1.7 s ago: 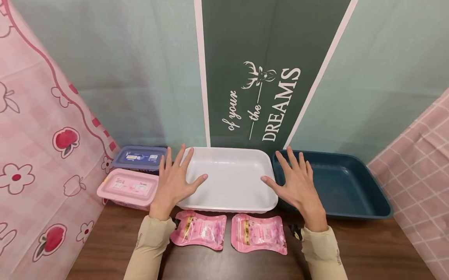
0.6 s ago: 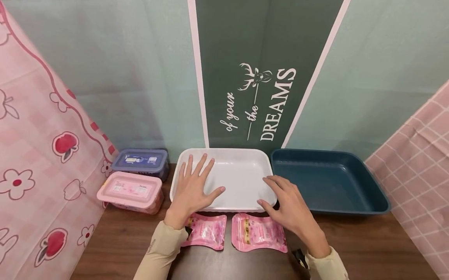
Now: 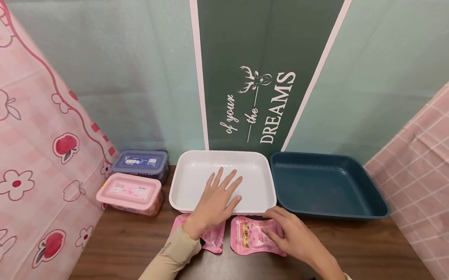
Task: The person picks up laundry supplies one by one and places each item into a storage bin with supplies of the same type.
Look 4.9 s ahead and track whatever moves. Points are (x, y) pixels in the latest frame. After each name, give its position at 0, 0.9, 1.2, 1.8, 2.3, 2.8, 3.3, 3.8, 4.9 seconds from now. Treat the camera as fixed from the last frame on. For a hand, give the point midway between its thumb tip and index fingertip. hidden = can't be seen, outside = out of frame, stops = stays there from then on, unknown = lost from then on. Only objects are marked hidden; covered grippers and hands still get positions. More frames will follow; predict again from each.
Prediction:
pink detergent pouch: (257, 236) (257, 240) (261, 242) (275, 251) (277, 253) (281, 260) (287, 264) (299, 248) (308, 212)
left hand: (246, 189) (284, 215) (287, 216) stops
right hand: (267, 228) (269, 243) (274, 245) (287, 258) (290, 258) (295, 261) (302, 262) (317, 248) (326, 212)

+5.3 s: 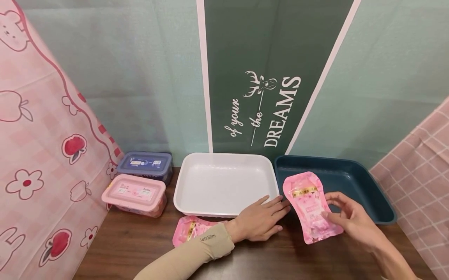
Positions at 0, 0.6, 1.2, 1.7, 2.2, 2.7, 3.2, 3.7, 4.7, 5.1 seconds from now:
pink detergent pouch: (312, 208) (312, 195) (310, 189) (309, 186) (306, 185) (304, 187) (302, 187) (298, 188) stops
right hand: (330, 209) (328, 198) (327, 193) (325, 191) (321, 189) (319, 191) (316, 192) (313, 194) stops

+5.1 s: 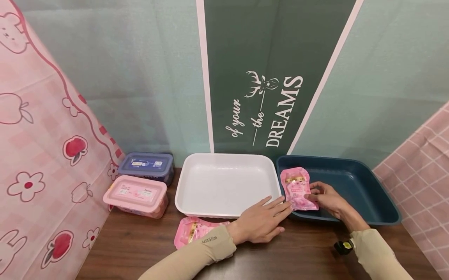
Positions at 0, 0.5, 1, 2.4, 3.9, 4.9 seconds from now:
pink detergent pouch: (194, 229) (194, 229) (194, 229) (194, 229) (194, 229) (208, 251)
right hand: (313, 194) (316, 194) (319, 196) (318, 193) (230, 237) (219, 246)

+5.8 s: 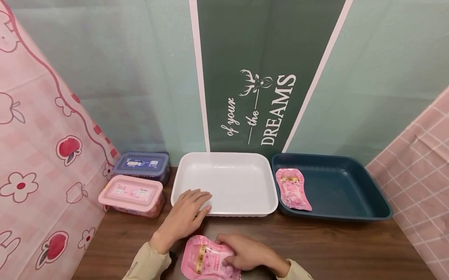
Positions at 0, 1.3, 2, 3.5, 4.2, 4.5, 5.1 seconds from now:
pink detergent pouch: (210, 260) (249, 258) (272, 250) (302, 201) (308, 184) (307, 182) (309, 180)
left hand: (214, 204) (246, 211) (277, 221) (290, 220) stops
right hand: (224, 262) (260, 259) (285, 252) (318, 205) (325, 189) (323, 185) (327, 183)

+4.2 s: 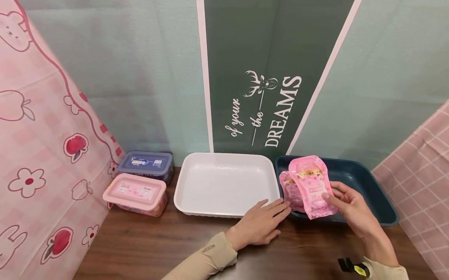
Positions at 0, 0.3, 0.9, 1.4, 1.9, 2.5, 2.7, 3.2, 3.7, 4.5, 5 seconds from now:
pink detergent pouch: (313, 187) (312, 184) (313, 183) (314, 181) (317, 180) (321, 180) (323, 180) (326, 182) (327, 184) (328, 185) (329, 187)
right hand: (330, 192) (328, 188) (331, 186) (333, 186) (337, 186) (339, 186) (340, 187) (343, 188) (344, 189) (347, 191) (349, 191)

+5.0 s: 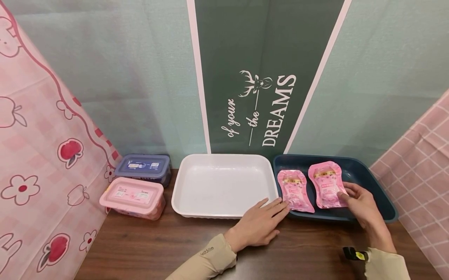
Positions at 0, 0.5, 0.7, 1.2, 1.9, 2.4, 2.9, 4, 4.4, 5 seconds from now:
pink detergent pouch: (328, 185) (326, 187) (326, 188) (325, 189) (325, 191) (325, 191) (325, 192) (325, 191) (325, 191) (319, 179)
right hand: (347, 189) (345, 191) (344, 192) (344, 194) (349, 197) (349, 198) (349, 200) (342, 201) (343, 200) (316, 186)

